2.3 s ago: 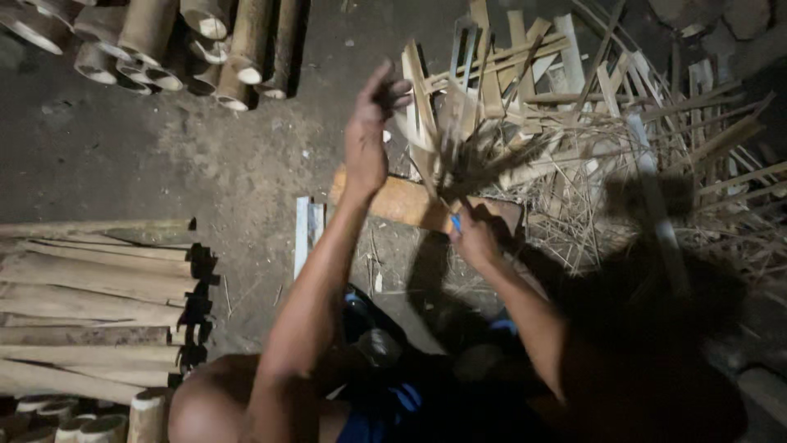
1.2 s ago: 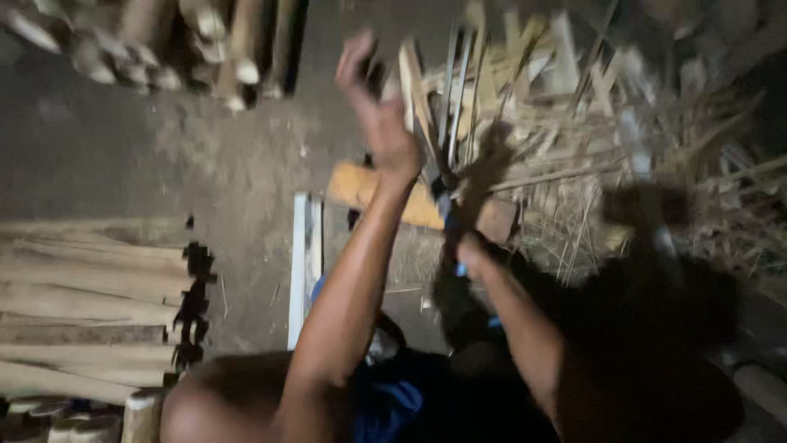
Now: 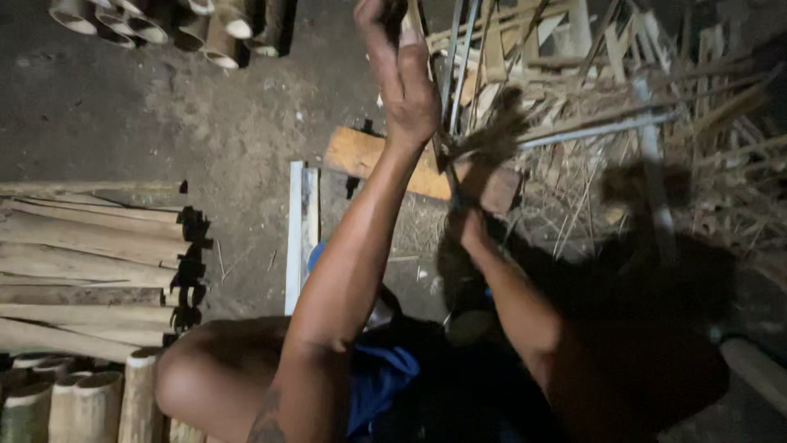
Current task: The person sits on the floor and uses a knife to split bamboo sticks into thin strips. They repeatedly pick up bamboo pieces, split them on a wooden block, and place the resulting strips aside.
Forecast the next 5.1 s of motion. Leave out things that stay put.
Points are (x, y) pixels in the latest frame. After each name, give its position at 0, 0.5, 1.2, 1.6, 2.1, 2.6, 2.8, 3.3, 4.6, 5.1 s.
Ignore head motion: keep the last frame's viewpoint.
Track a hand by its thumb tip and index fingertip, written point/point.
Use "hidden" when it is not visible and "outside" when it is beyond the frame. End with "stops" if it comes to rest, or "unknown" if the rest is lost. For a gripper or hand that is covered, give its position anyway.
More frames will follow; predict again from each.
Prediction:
machete with blue handle: (448, 170) (451, 196) (440, 144) (443, 172) (432, 141) (450, 182) (442, 188) (414, 140) (440, 178) (453, 173)
wide split bamboo slat: (422, 80) (388, 120) (420, 142) (423, 150) (414, 138) (396, 137) (398, 137) (402, 133) (398, 143) (354, 110)
left hand: (412, 50)/(395, 6) (335, 65)/(326, 35) (412, 109)/(408, 107) (426, 103)/(420, 103) (395, 88)/(390, 86) (352, 86)/(353, 70) (367, 102)/(357, 47) (395, 108)/(384, 98) (372, 89)/(363, 86) (381, 138)/(372, 126)
right hand: (454, 201)/(462, 192) (456, 232)/(467, 221) (461, 220)/(461, 220) (457, 227)/(462, 222) (449, 209)/(448, 213) (459, 220)/(459, 231) (452, 214)/(454, 220) (444, 222)/(452, 209) (445, 217)/(455, 205) (464, 223)/(460, 239)

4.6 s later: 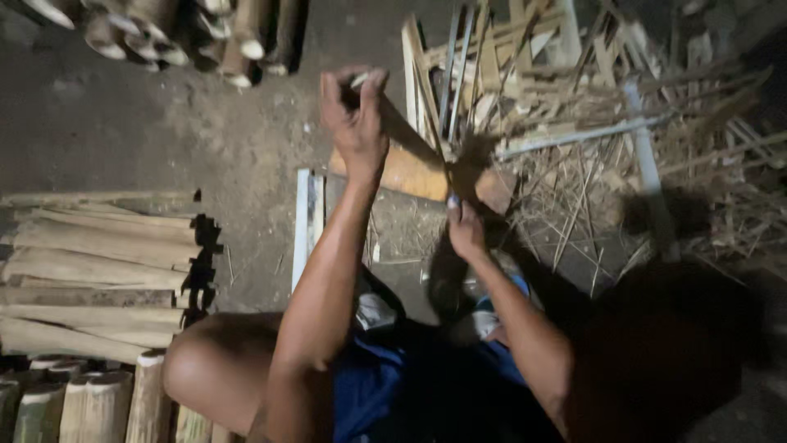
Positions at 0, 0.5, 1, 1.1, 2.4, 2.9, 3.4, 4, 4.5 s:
machete with blue handle: (445, 166) (458, 161) (463, 175) (459, 174) (440, 183) (420, 148) (462, 188) (460, 184) (459, 180)
wide split bamboo slat: (400, 126) (358, 97) (383, 91) (388, 101) (375, 137) (385, 129) (392, 128) (401, 118) (385, 114)
left hand: (374, 72)/(365, 70) (385, 124)/(376, 114) (403, 119)/(392, 111) (406, 123)/(393, 123) (312, 71)/(331, 83) (346, 85)/(363, 93) (376, 95)/(351, 64) (394, 78)/(374, 65) (355, 61)/(308, 60)
right hand: (450, 205)/(460, 194) (469, 211)/(465, 227) (467, 211)/(462, 226) (465, 211)/(461, 229) (447, 209)/(458, 205) (449, 212)/(450, 211) (469, 213)/(467, 223) (465, 198)/(467, 205) (453, 198)/(457, 205)

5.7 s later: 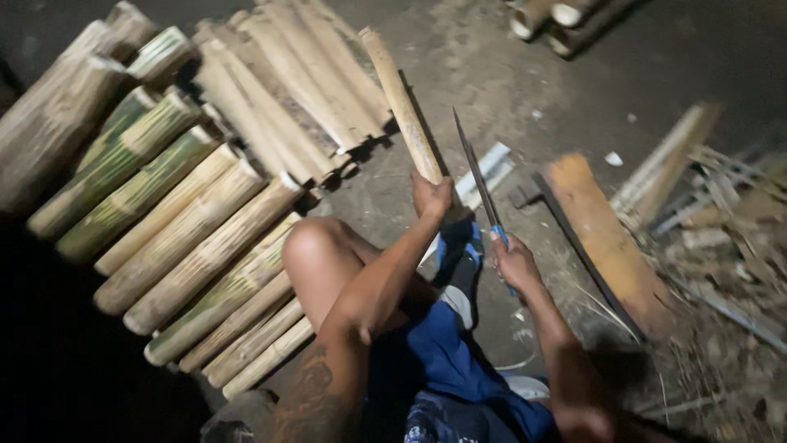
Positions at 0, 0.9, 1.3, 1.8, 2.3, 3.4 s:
machete with blue handle: (480, 185) (452, 161) (475, 162) (667, 167) outside outside
wide split bamboo slat: (403, 111) (326, 61) stops
pale split bamboo slat: (473, 178) (473, 178) (457, 190) (568, 104) (726, 250) (741, 280)
left hand: (448, 180)/(422, 174) (428, 202)/(428, 197) (441, 192)/(434, 180) (586, 155)/(584, 117) (776, 300)/outside outside
right hand: (493, 235)/(495, 252) (461, 216)/(468, 227) (483, 224)/(485, 225) (610, 256)/(609, 249) outside outside

